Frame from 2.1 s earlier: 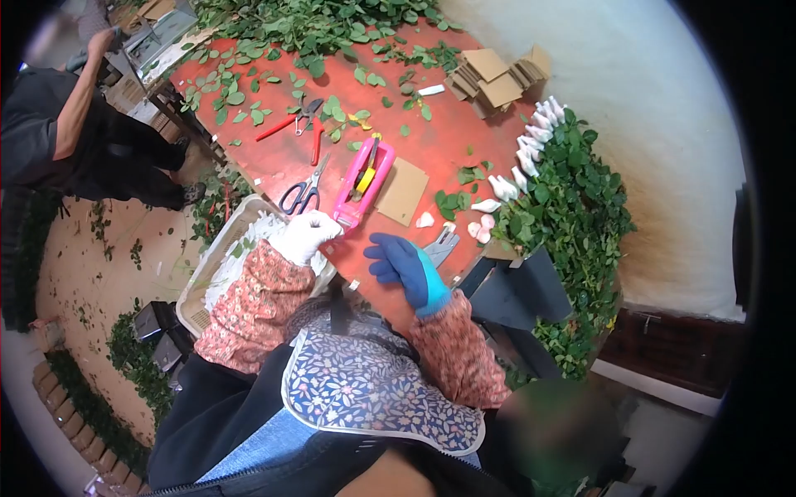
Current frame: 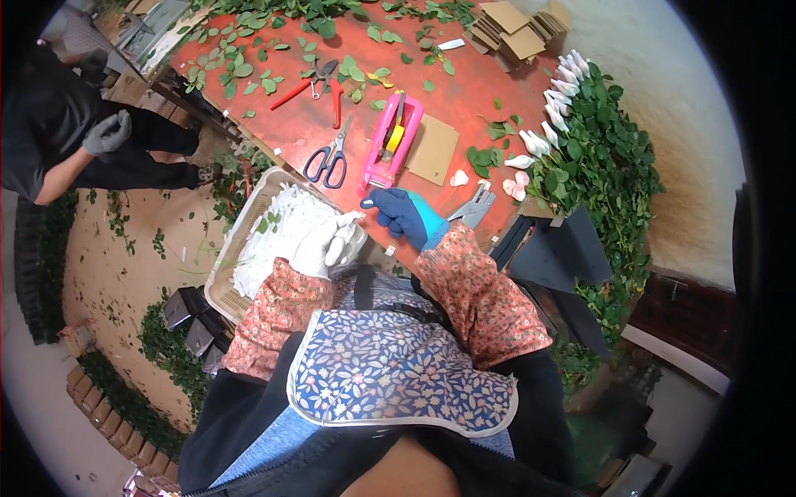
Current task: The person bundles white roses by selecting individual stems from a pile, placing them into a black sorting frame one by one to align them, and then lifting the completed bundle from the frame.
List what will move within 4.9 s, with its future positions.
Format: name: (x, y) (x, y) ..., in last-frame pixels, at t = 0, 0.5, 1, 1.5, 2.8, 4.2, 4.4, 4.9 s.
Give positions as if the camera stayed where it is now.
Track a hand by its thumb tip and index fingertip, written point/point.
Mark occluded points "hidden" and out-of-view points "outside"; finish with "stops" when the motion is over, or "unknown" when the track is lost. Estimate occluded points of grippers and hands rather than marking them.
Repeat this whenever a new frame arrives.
left hand: (330, 216)/(344, 217) (327, 238)/(358, 210) (329, 249)/(375, 204) (297, 259)/(363, 235) (329, 248)/(388, 189) (289, 207)/(310, 189) (314, 214)/(329, 208) (374, 210)/(350, 179)
right hand: (379, 210)/(364, 206) (362, 231)/(337, 213) (364, 223)/(327, 221) (344, 240)/(318, 255) (383, 230)/(379, 232) (396, 220)/(392, 216) (411, 199)/(404, 196) (408, 204)/(404, 194)

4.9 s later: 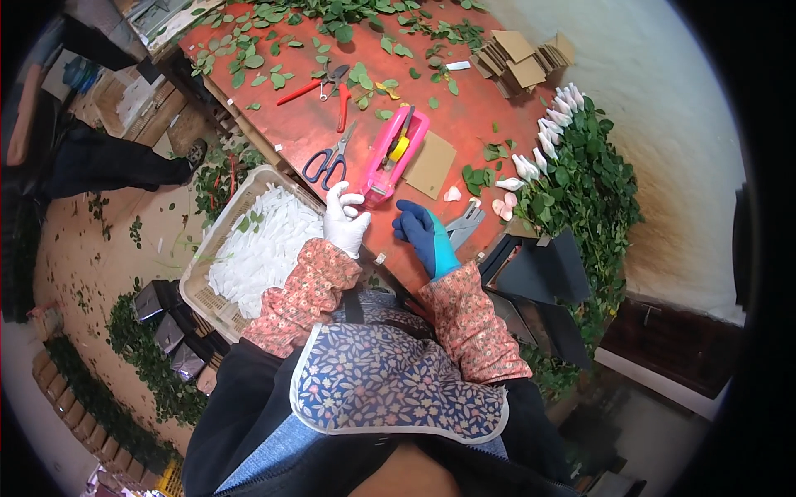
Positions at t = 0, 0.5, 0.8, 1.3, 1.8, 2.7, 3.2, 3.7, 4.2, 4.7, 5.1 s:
strip of clear tape: hidden hidden hidden hidden (374, 211) (373, 214) (372, 215) (367, 211) (379, 204) (384, 191) hidden
left hand: (368, 216)/(346, 183) (365, 214)/(347, 187) (365, 216)/(349, 186) (351, 236)/(361, 212) (359, 244)/(375, 226) (364, 236)/(374, 227) (367, 229)/(375, 227) (357, 232)/(362, 241) (369, 223)/(376, 227) (374, 208)/(382, 209) (382, 215)/(398, 200)
right hand: (404, 213)/(399, 203) (378, 207)/(374, 205) (377, 200)/(373, 207) (380, 203)/(374, 208) (382, 207)/(373, 206) (383, 209)/(370, 204) (377, 215)/(367, 207) (380, 192)/(366, 215) (386, 172)/(390, 158) (395, 160)/(397, 138) (399, 178)/(395, 156)

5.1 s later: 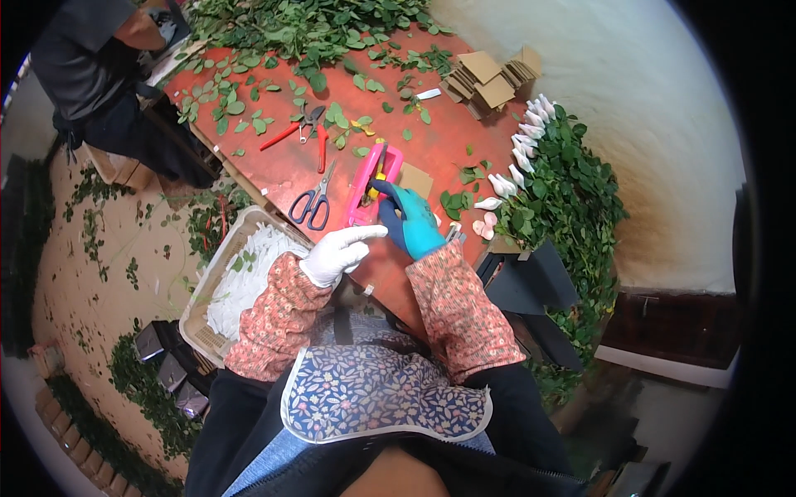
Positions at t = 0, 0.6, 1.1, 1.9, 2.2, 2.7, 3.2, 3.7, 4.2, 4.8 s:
left hand: (366, 247)/(380, 231) (350, 219)/(358, 183) (335, 221)/(345, 187) (349, 266)/(371, 244) (341, 259)/(372, 242) (349, 256)/(373, 235) (357, 258)/(376, 243) (365, 268)/(379, 252) (312, 292)/(350, 245) (341, 337)/(354, 361)
right hand: (381, 210)/(376, 189) (359, 212)/(353, 200) (357, 217)/(354, 196) (378, 208)/(370, 228) (366, 211)/(365, 216) (376, 201)/(377, 207) (379, 204)/(380, 211) (383, 209)/(384, 216) (405, 203)/(396, 213) (438, 335)/(433, 303)

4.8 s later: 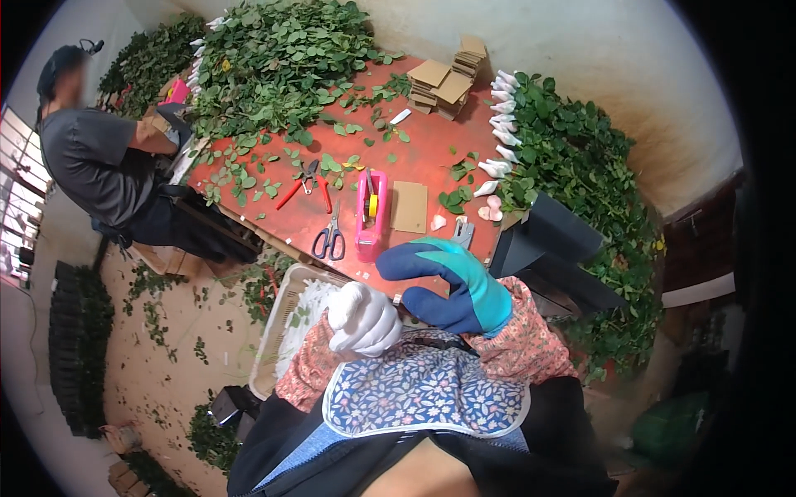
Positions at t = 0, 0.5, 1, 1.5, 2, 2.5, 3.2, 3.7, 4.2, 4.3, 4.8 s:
black corrugated wrapping sheet: (551, 251) (551, 251) (551, 251) (551, 251) (551, 251) (550, 260) (524, 307) (525, 296) (523, 297) (520, 296) (516, 299)
left hand: (329, 319)/(330, 329) (352, 278)/(372, 242) (407, 275)/(425, 245) (428, 283)/(451, 253) (447, 274)/(431, 281) (487, 222)/(491, 224) (508, 294)/(503, 307) (510, 297)/(503, 299) (452, 229)/(440, 214) (419, 230)/(395, 200) (380, 210)/(375, 208)
right hand: (410, 300)/(390, 271) (406, 254)/(382, 239) (395, 228)/(376, 239) (439, 216)/(421, 255) (630, 280)/(601, 274) (626, 267)/(612, 255) (518, 303)/(512, 274) stops

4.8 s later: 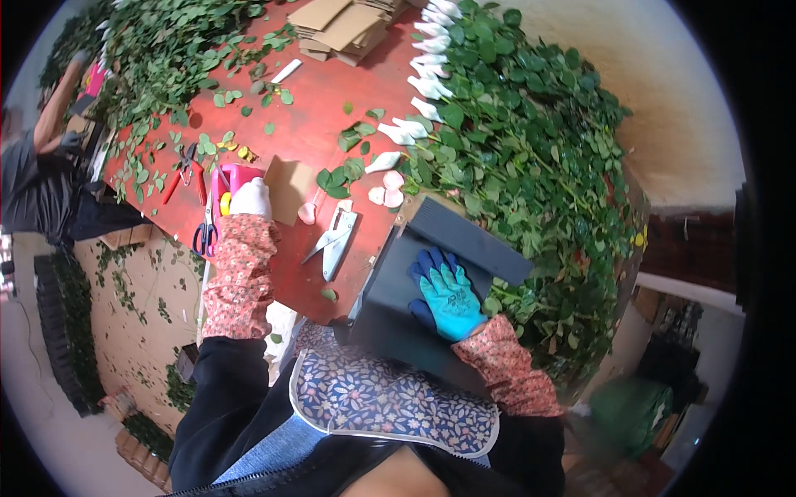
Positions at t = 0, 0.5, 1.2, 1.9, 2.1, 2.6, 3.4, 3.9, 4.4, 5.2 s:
black corrugated wrapping sheet: (429, 292) (440, 283) (450, 296) (440, 287) (430, 289) (418, 288) (415, 284) (418, 279) (431, 285) (453, 290)
brown cardboard piece: (289, 190) (418, 281) (412, 278) (420, 277) stops
left hand: (265, 187)/(262, 183) (409, 281)/(408, 278) (407, 289)/(394, 274) (399, 279)/(393, 265) (394, 278)/(389, 267) (386, 272)/(398, 252) (348, 244)/(353, 225) (397, 287)/(419, 243) (402, 285)/(423, 247) (401, 297)/(423, 261)
right hand: (420, 306)/(420, 270) (432, 300)/(422, 273) (416, 306)/(416, 264) (413, 302)/(413, 262) (414, 302)/(414, 262) (408, 302)/(410, 261) (407, 301)/(407, 259) (408, 300)/(415, 262) (407, 356)/(408, 308) (541, 146)/(544, 130)

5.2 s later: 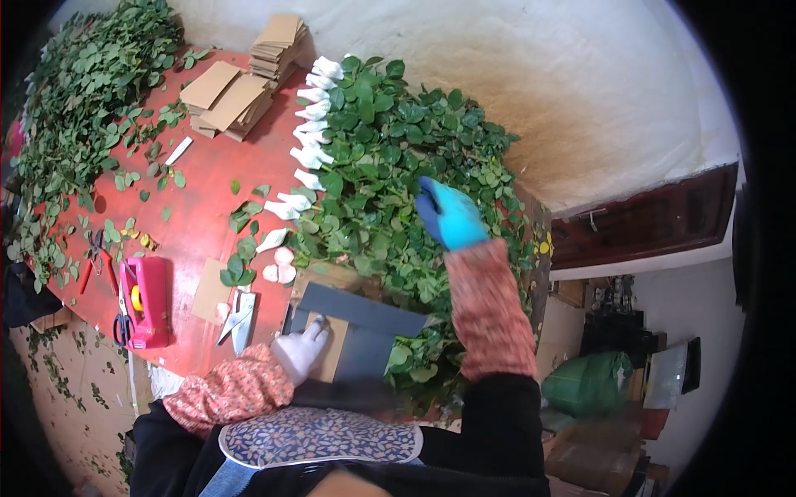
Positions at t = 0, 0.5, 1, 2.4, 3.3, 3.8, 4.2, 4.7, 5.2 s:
white rose with leafy stem: (386, 186) (383, 177) (362, 227) hidden hidden hidden hidden hidden hidden
white rose with leafy stem: (379, 211) (379, 211) (379, 211) (367, 184) (372, 192) (358, 217) stops
white rose with leafy stem: hidden hidden hidden hidden (387, 134) (387, 134) (387, 134) (395, 133) (372, 175)
right hand: (420, 204)/(423, 186) (414, 202)/(416, 187) (390, 254)/(387, 228) (379, 195)/(381, 190) (395, 208)/(399, 201) (411, 164)/(412, 150) (413, 148)/(414, 143) (403, 149)/(403, 129) (394, 191)/(394, 187)

